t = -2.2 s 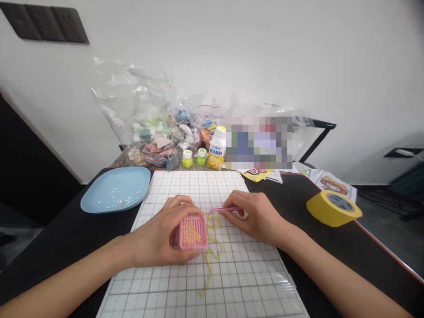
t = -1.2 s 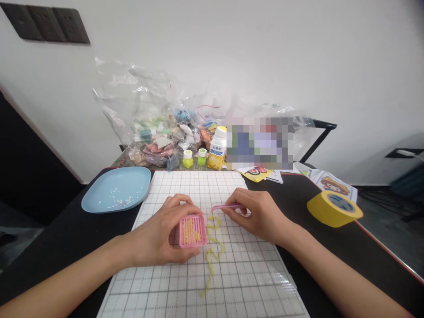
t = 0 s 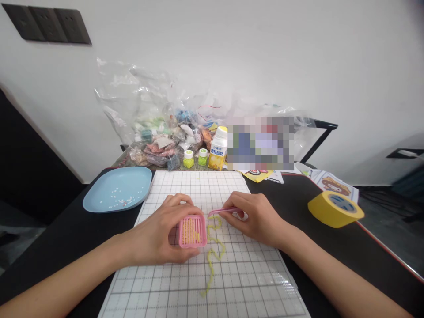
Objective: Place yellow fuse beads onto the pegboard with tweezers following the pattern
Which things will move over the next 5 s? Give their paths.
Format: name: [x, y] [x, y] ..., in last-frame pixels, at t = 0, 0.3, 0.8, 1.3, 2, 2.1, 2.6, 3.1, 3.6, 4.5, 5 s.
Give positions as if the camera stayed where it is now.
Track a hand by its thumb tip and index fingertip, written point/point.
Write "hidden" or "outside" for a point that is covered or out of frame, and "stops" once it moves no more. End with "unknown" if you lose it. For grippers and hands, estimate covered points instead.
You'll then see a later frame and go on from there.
pink tweezers: [225, 211] [226, 209] [228, 206] [225, 211] [223, 212] [224, 211] [225, 208] [221, 216] [215, 221] [229, 213] [226, 210]
left hand: [195, 251]/[205, 222] [193, 251]/[204, 222] [195, 256]/[207, 224] [196, 256]/[208, 224] [196, 261]/[208, 225] [197, 259]/[208, 224] [196, 258]/[209, 224] [197, 248]/[206, 218] [199, 247]/[206, 219] [195, 240]/[204, 217] [197, 242]/[203, 217]
right hand: [222, 212]/[228, 214] [224, 210]/[229, 212] [225, 208]/[228, 210] [221, 213]/[227, 214] [221, 213]/[226, 214] [221, 213]/[225, 214] [222, 212]/[226, 211] [219, 220]/[219, 218] [216, 225]/[215, 223] [224, 217]/[230, 218] [223, 212]/[228, 214]

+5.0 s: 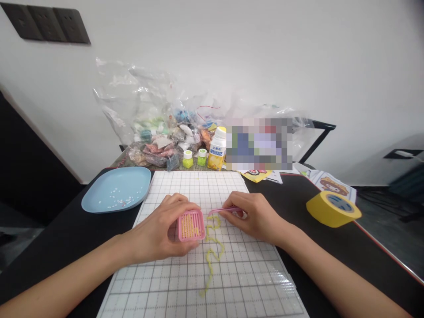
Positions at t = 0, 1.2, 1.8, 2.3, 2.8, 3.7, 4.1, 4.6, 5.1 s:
pink grooved bead tray: [191, 225] [191, 226] [191, 227] [191, 226] [191, 227] [190, 222] [188, 216] [187, 218] [185, 216]
left hand: [196, 242]/[202, 217] [194, 241]/[202, 215] [194, 242]/[203, 217] [195, 242]/[202, 217] [195, 243]/[204, 218] [195, 238]/[201, 211] [193, 230]/[197, 201] stops

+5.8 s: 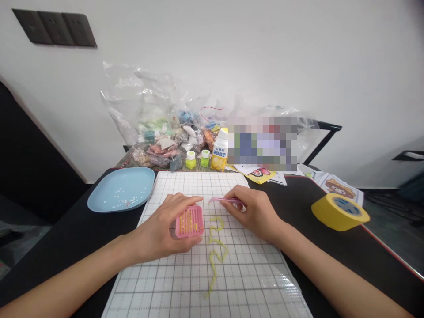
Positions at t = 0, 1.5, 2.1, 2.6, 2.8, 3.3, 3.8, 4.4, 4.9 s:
pink grooved bead tray: [189, 223] [192, 234] [194, 235] [192, 226] [194, 228] [193, 225] [192, 223] [195, 235] [195, 236]
pink tweezers: [225, 201] [225, 211] [225, 211] [225, 208] [220, 217] [218, 222] [226, 210] stops
left hand: [196, 234]/[204, 204] [198, 249]/[209, 222] [201, 254]/[215, 223] [198, 240]/[208, 212] [198, 243]/[205, 213] [199, 240]/[202, 216] [199, 237]/[202, 214] [202, 256]/[207, 224] [201, 258]/[210, 226]
right hand: [223, 201]/[229, 205] [224, 212]/[226, 214] [224, 212]/[226, 214] [224, 210]/[226, 212] [219, 219]/[220, 218] [219, 224]/[219, 222] [224, 212]/[227, 213] stops

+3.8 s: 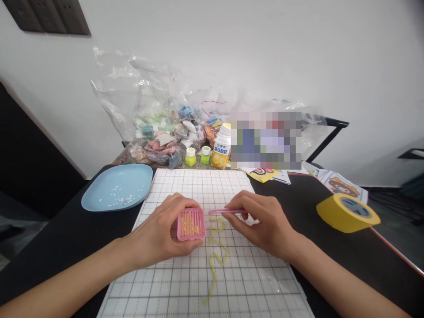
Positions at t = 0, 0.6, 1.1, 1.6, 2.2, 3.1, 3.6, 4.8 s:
pink grooved bead tray: [191, 224] [193, 237] [194, 238] [194, 238] [193, 234] [194, 237] stops
pink tweezers: [227, 211] [229, 210] [227, 212] [228, 208] [220, 224] [215, 223] [230, 205] [228, 207]
left hand: [198, 240]/[201, 214] [201, 260]/[206, 226] [200, 262]/[210, 228] [200, 263]/[210, 228] [199, 252]/[206, 226] [200, 256]/[204, 226] [199, 260]/[207, 229] [200, 264]/[210, 229]
right hand: [225, 213]/[229, 214] [225, 212]/[229, 213] [225, 212]/[227, 214] [225, 210]/[228, 211] [219, 227]/[216, 224] [214, 224]/[216, 224] [227, 206]/[232, 209] [225, 207]/[229, 210]

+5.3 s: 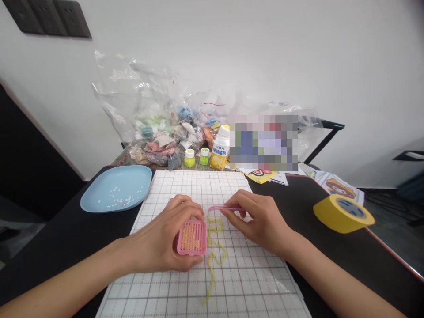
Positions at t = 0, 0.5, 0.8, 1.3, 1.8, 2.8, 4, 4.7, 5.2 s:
pink tweezers: [226, 208] [227, 212] [227, 211] [216, 221] [214, 221] [232, 201] [224, 211] [224, 211] [226, 205]
left hand: [199, 261]/[206, 229] [199, 261]/[206, 229] [199, 262]/[206, 228] [199, 254]/[203, 228] [198, 257]/[202, 229] [196, 250]/[203, 225] [198, 263]/[206, 231] [198, 266]/[207, 232] [199, 261]/[207, 229]
right hand: [224, 209]/[229, 212] [223, 212]/[226, 214] [222, 212]/[227, 213] [215, 225]/[215, 223] [212, 224]/[213, 223] [231, 203]/[235, 206] [222, 212]/[225, 214] [221, 212]/[224, 213] [226, 207]/[228, 209]

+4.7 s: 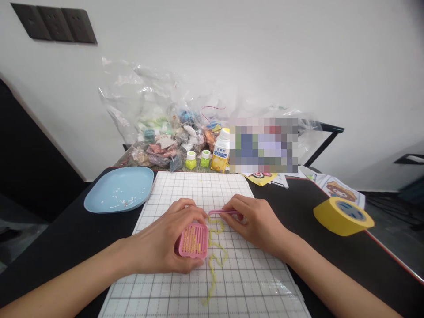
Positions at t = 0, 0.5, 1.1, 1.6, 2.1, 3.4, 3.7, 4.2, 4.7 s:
pink tweezers: [225, 212] [227, 206] [216, 224] [216, 222] [226, 209] [223, 215] [217, 227] [214, 226] [227, 208]
left hand: [200, 267]/[209, 232] [201, 262]/[208, 230] [198, 254]/[203, 227] [199, 254]/[203, 228] [197, 259]/[204, 228] [199, 259]/[206, 228] [199, 251]/[206, 227] [200, 253]/[206, 229] [201, 258]/[208, 228]
right hand: [222, 213]/[225, 214] [228, 208]/[229, 211] [216, 227]/[214, 226] [215, 224]/[215, 224] [224, 210]/[227, 212] [222, 217]/[223, 217] [216, 228]/[214, 227] [213, 229]/[213, 228] [226, 208]/[230, 211]

